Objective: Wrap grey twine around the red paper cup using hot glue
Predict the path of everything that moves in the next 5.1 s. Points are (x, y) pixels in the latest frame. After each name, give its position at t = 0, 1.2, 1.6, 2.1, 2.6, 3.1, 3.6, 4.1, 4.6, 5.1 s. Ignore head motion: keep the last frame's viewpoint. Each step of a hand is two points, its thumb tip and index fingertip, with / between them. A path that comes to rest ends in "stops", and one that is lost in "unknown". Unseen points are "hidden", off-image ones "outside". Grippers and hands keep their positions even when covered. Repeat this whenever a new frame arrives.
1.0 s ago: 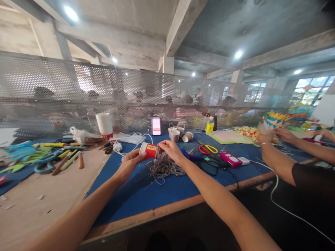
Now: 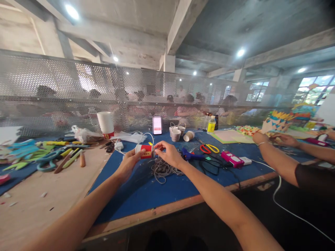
blue hot glue gun: (189, 155) (189, 155) (193, 139) (170, 135) (163, 148) (163, 149) stops
right hand: (156, 150)/(154, 149) (195, 158)/(192, 154) (194, 144)/(193, 141) (167, 140)/(167, 141) (161, 152)/(164, 152) (160, 153)/(165, 153) (161, 154)/(165, 153) stops

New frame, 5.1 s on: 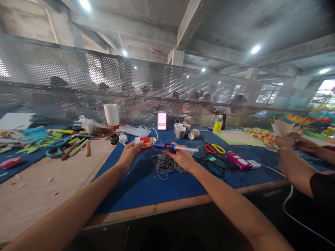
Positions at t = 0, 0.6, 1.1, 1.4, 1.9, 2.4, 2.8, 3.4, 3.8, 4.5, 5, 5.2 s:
blue hot glue gun: (166, 146) (166, 146) (167, 145) (167, 145) (168, 144) (168, 144) (166, 146) (166, 146) (166, 146) (186, 137) (194, 151) (193, 151)
right hand: (164, 152)/(169, 150) (164, 151)/(169, 149) (165, 150)/(170, 148) (165, 149)/(170, 147) (166, 148)/(171, 147) (167, 148)/(171, 147) (165, 150)/(169, 148) (164, 152)/(169, 149) (165, 151)/(169, 149) (188, 143)/(188, 135) (199, 154)/(198, 149) (199, 155)/(198, 150)

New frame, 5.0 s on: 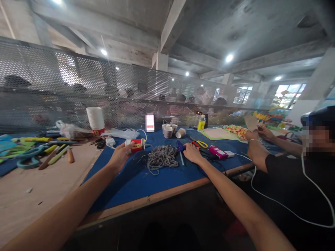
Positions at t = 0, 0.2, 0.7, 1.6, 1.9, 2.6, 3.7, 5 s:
red paper cup: (135, 145) (135, 145) (137, 145) (140, 148) (141, 148) stops
left hand: (136, 142)/(136, 143) (137, 142)/(136, 142) (138, 142)/(139, 142) (143, 145)/(143, 145) (143, 145)/(144, 146) (144, 146)/(144, 147) (144, 147)/(146, 147) (145, 148)/(147, 148)
right hand: (186, 151)/(185, 146) (186, 151)/(185, 147) (164, 145)/(163, 139) (149, 141)/(149, 143) (149, 141)/(150, 142) (150, 142)/(150, 143) (151, 143)/(151, 144) (151, 144)/(152, 146)

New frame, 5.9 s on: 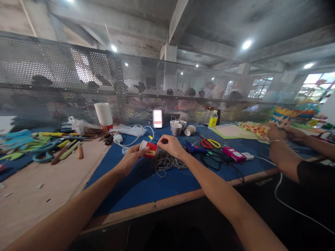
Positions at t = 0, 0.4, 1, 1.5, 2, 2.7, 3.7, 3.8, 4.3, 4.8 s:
red paper cup: (149, 150) (149, 150) (149, 145) (150, 145) (146, 143) (143, 141) (144, 142) (144, 142) (143, 141) (140, 140)
blue hot glue gun: (192, 149) (192, 149) (192, 149) (192, 149) (192, 149) (192, 149) (193, 134) (189, 130) (165, 136) (160, 141)
left hand: (151, 147)/(154, 148) (152, 147)/(154, 148) (150, 145)/(153, 144) (151, 147)/(153, 144) (147, 143)/(149, 141) (144, 141)/(145, 139) (144, 142)/(145, 140) (144, 142)/(145, 140) (143, 141)/(143, 139) (140, 139)/(141, 139)
right hand: (158, 143)/(159, 145) (158, 143)/(160, 145) (160, 135)/(162, 143) (158, 140)/(160, 144) (157, 137)/(157, 146) (187, 141)/(185, 139) (193, 139)/(192, 133) (185, 134)/(185, 131) (160, 142)/(162, 142) (160, 147)/(164, 148)

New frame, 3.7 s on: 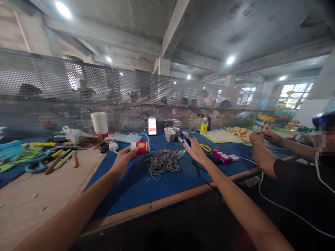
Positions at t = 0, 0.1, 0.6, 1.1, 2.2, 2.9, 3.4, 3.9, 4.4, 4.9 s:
blue hot glue gun: (184, 139) (180, 135) (159, 141) (156, 146) (155, 150) (155, 150) (155, 150) (155, 149) stops
right hand: (185, 144)/(185, 138) (178, 140)/(178, 137) (156, 147)/(157, 147) (155, 152)/(159, 153) (157, 154)/(159, 153) (157, 154)/(160, 153) stops

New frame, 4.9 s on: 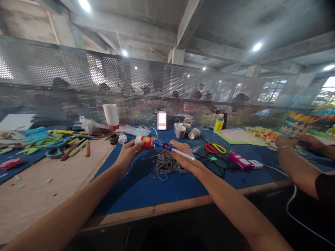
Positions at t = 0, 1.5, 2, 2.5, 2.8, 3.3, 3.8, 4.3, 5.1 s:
red paper cup: (145, 142) (146, 143) (147, 143) (147, 143) (148, 143) (147, 144) (149, 147) (150, 148) (151, 149)
blue hot glue gun: (164, 145) (177, 136) (193, 148) (193, 149) stops
left hand: (145, 142)/(146, 141) (146, 142)/(147, 140) (147, 142)/(148, 142) (146, 142)/(147, 141) (147, 142)/(147, 141) (147, 142)/(148, 141) (150, 145)/(151, 144) (152, 146)/(153, 145) (152, 147)/(154, 147)
right hand: (166, 149)/(170, 149) (178, 141)/(180, 135) (198, 153)/(197, 147) (199, 153)/(198, 148) (175, 148)/(173, 141) (160, 147)/(160, 146) (160, 142)/(160, 145) stops

